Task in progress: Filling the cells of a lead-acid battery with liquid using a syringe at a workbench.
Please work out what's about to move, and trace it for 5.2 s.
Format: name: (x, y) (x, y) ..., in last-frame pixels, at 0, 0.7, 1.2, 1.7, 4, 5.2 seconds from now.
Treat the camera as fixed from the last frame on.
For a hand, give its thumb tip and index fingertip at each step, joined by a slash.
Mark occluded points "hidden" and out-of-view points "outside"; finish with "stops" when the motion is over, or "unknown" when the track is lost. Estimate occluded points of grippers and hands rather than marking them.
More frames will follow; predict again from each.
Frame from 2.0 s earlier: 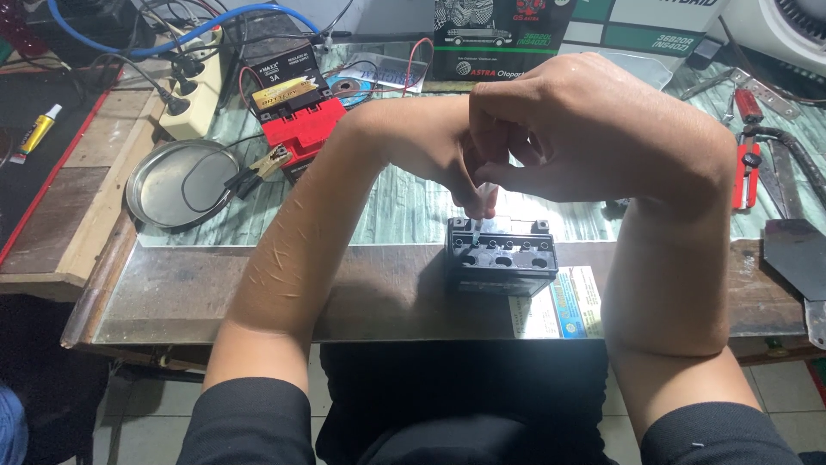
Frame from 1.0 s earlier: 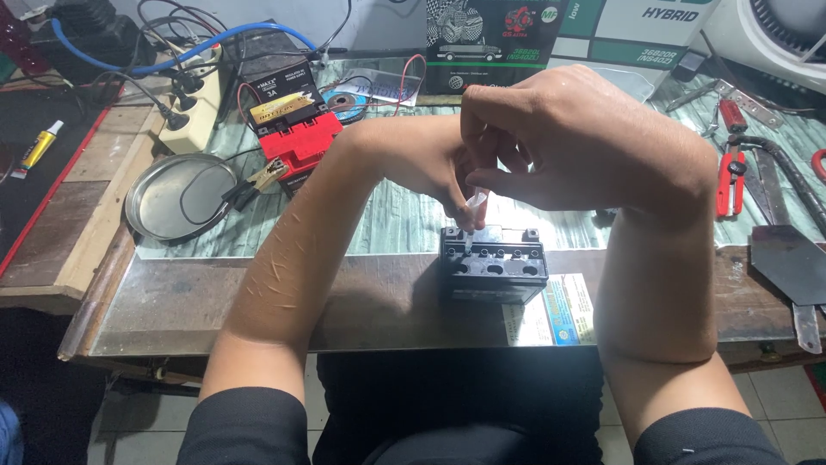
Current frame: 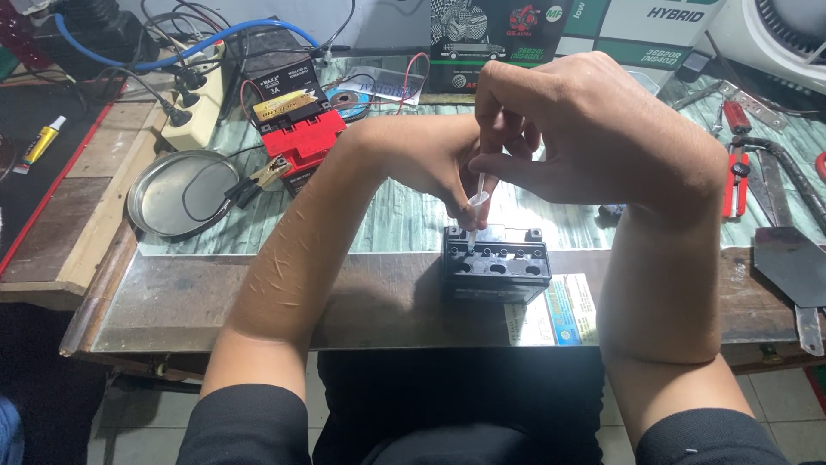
thin clear plastic syringe: (479, 201) (477, 200) (477, 197) (477, 197) (707, 2) (671, 28)
left hand: (480, 237)/(479, 211) (479, 236)/(476, 213) (481, 232)/(474, 215) (479, 228)/(476, 212) (437, 90)/(437, 11) (429, 96)/(427, 37)
right hand: (486, 154)/(495, 130) (496, 131)/(499, 116) (480, 124)/(506, 83) (466, 123)/(513, 66) outside outside

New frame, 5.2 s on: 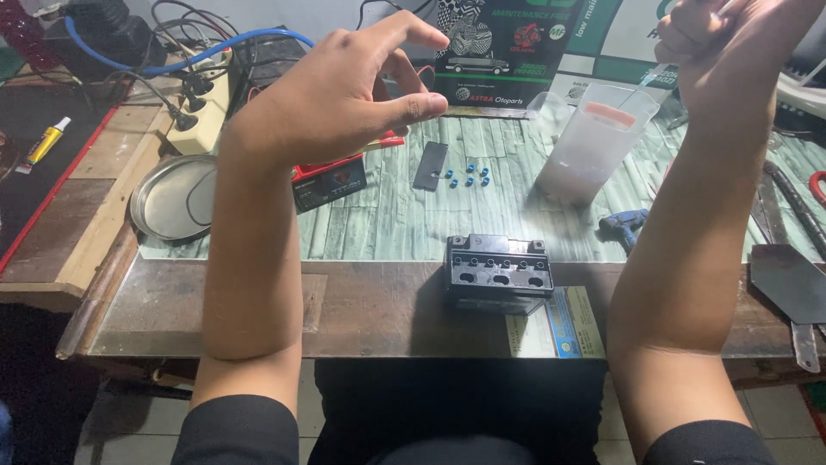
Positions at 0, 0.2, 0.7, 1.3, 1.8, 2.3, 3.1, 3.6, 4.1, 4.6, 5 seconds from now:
thin clear plastic syringe: (676, 49) (682, 54) (680, 52) (680, 50) (702, 52) (623, 98) (521, 209) (524, 208) (512, 223) stops
left hand: (443, 107)/(442, 50) (445, 108)/(442, 55) (444, 111)/(445, 59) (446, 118)/(448, 61) (446, 120)/(450, 65) (462, 140)/(468, 88) (481, 187)/(476, 145) (480, 187)/(474, 150) (463, 197)/(461, 158) (489, 247)/(482, 192) (489, 207)/(508, 203)
right hand: outside/(739, 18) outside/(736, 24) outside/(736, 23) outside/(721, 10) outside (613, 102)/(608, 96) (535, 194)/(543, 188) (543, 189)/(553, 186) (528, 211)/(527, 191) (531, 202)/(536, 197) (515, 202)/(530, 194)

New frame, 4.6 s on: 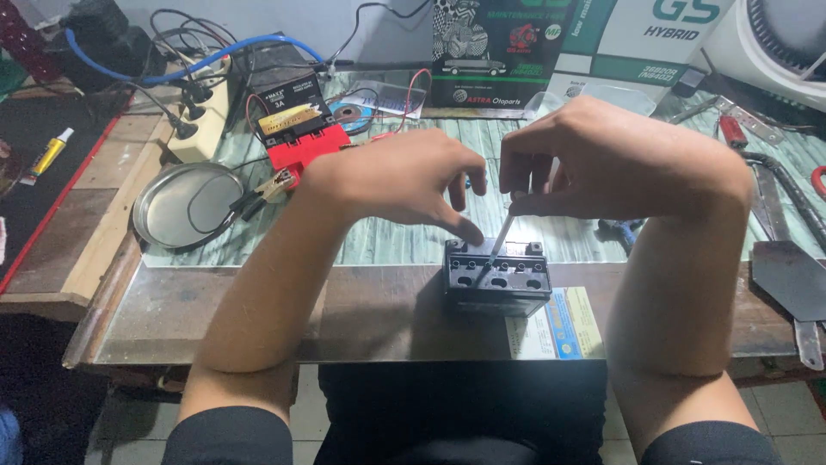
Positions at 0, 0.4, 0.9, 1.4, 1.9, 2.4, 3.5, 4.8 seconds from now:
thin clear plastic syringe: (508, 221) (503, 223) (496, 229) (499, 224) (498, 227) (494, 234) (496, 236) (501, 213)
left hand: (481, 252)/(475, 197) (480, 212)/(501, 207) (484, 275)/(489, 224) (489, 279)/(500, 217) (488, 279)/(501, 223) (488, 274)/(497, 220) stops
right hand: (523, 206)/(527, 201) (506, 206)/(521, 199) (503, 208)/(520, 204) (498, 200)/(526, 202) (490, 208)/(531, 203) (465, 228)/(536, 206) (518, 193)/(551, 200) (509, 169)/(519, 169)

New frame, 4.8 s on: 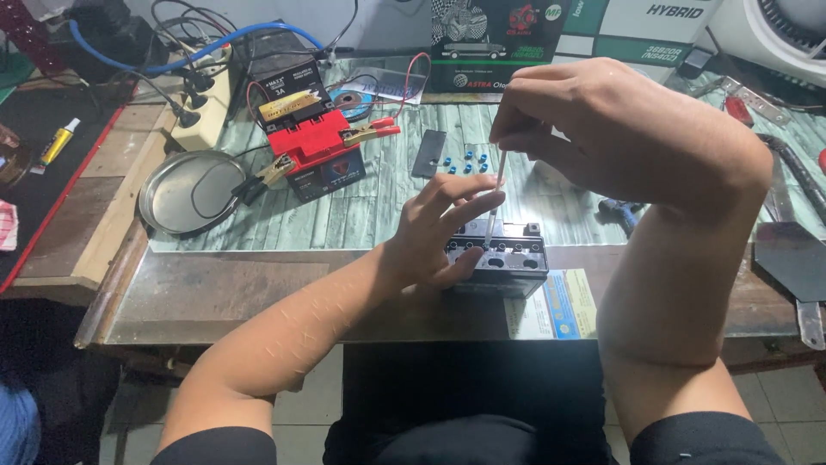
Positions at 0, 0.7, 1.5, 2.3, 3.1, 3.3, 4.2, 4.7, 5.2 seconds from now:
thin clear plastic syringe: (498, 189) (497, 184) (472, 155) (671, 30) (661, 28) (665, 33) (543, 175) (504, 213) (496, 203)
left hand: (486, 247)/(498, 198) (487, 246)/(494, 195) (479, 250)/(491, 190) (477, 253)/(504, 208) (478, 255)/(498, 224) (479, 254)/(497, 224) (456, 219)/(477, 200) (457, 203)/(472, 202) (458, 204)/(473, 204)
right hand: (505, 143)/(515, 142) (497, 124)/(513, 122) (475, 141)/(486, 85) outside outside outside (544, 182)/(530, 178) (513, 211)/(497, 214) (494, 202)/(486, 205)

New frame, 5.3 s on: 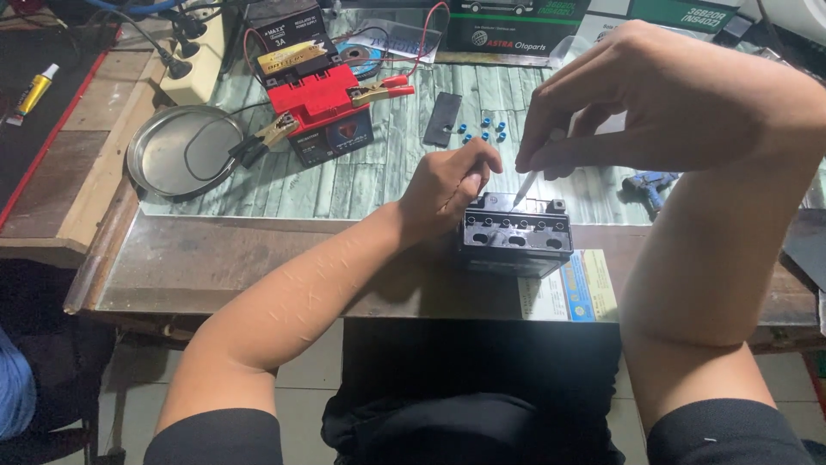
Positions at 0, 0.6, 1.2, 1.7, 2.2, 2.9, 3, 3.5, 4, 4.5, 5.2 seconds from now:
thin clear plastic syringe: (533, 174) (521, 182) (525, 180) (533, 187) (522, 186) (519, 192) (520, 193) (521, 193) (524, 190) (531, 179) (527, 185)
left hand: (476, 171)/(493, 171) (475, 169)/(491, 170) (482, 170)/(489, 164) (527, 193)/(518, 178) (519, 190)/(546, 181) (519, 190)/(536, 188) (525, 195)/(535, 192) (518, 186)/(532, 181) (519, 192)/(532, 184) (523, 193)/(523, 188) (521, 203)/(535, 189)
right hand: (536, 170)/(528, 173) (525, 181)/(513, 177) (534, 165)/(539, 159) (537, 182)/(543, 175) (547, 163)/(545, 185) (537, 163)/(544, 193) (523, 170)/(565, 184) (521, 174)/(593, 158) (540, 162)/(569, 166) (562, 123)/(599, 144) (538, 133)/(567, 111)

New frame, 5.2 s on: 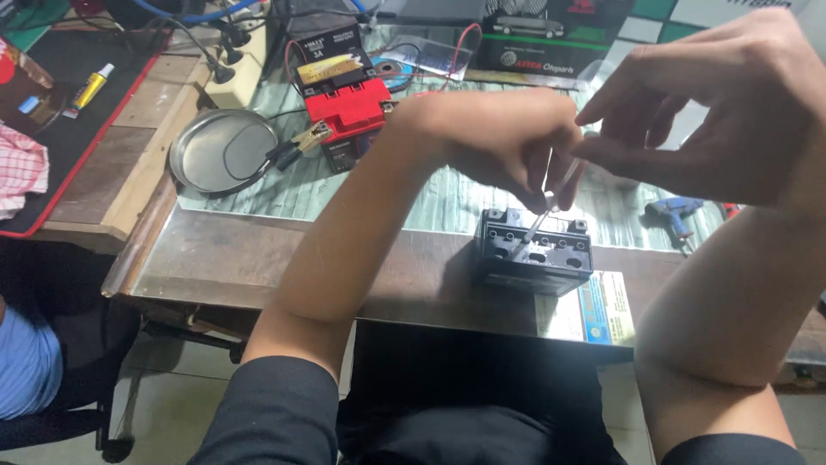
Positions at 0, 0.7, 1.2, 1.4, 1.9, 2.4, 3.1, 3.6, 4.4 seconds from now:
thin clear plastic syringe: (552, 201) (610, 81) (682, 20) (687, 40) (755, 21) (761, 27) (728, 44) (746, 36) (531, 173)
left hand: (545, 218)/(560, 206) (595, 102)/(590, 105) (676, 41)/(620, 51) (674, 55)/(638, 60) outside/(567, 1) (569, 5)/(550, 3) (553, 12)/(496, 32) (554, 40)/(524, 46) unknown
right hand: (567, 152)/(597, 133) (594, 163)/(623, 86) (790, 67)/outside outside/(672, 50) outside outside outside outside/(752, 19) (526, 163)/(528, 162)

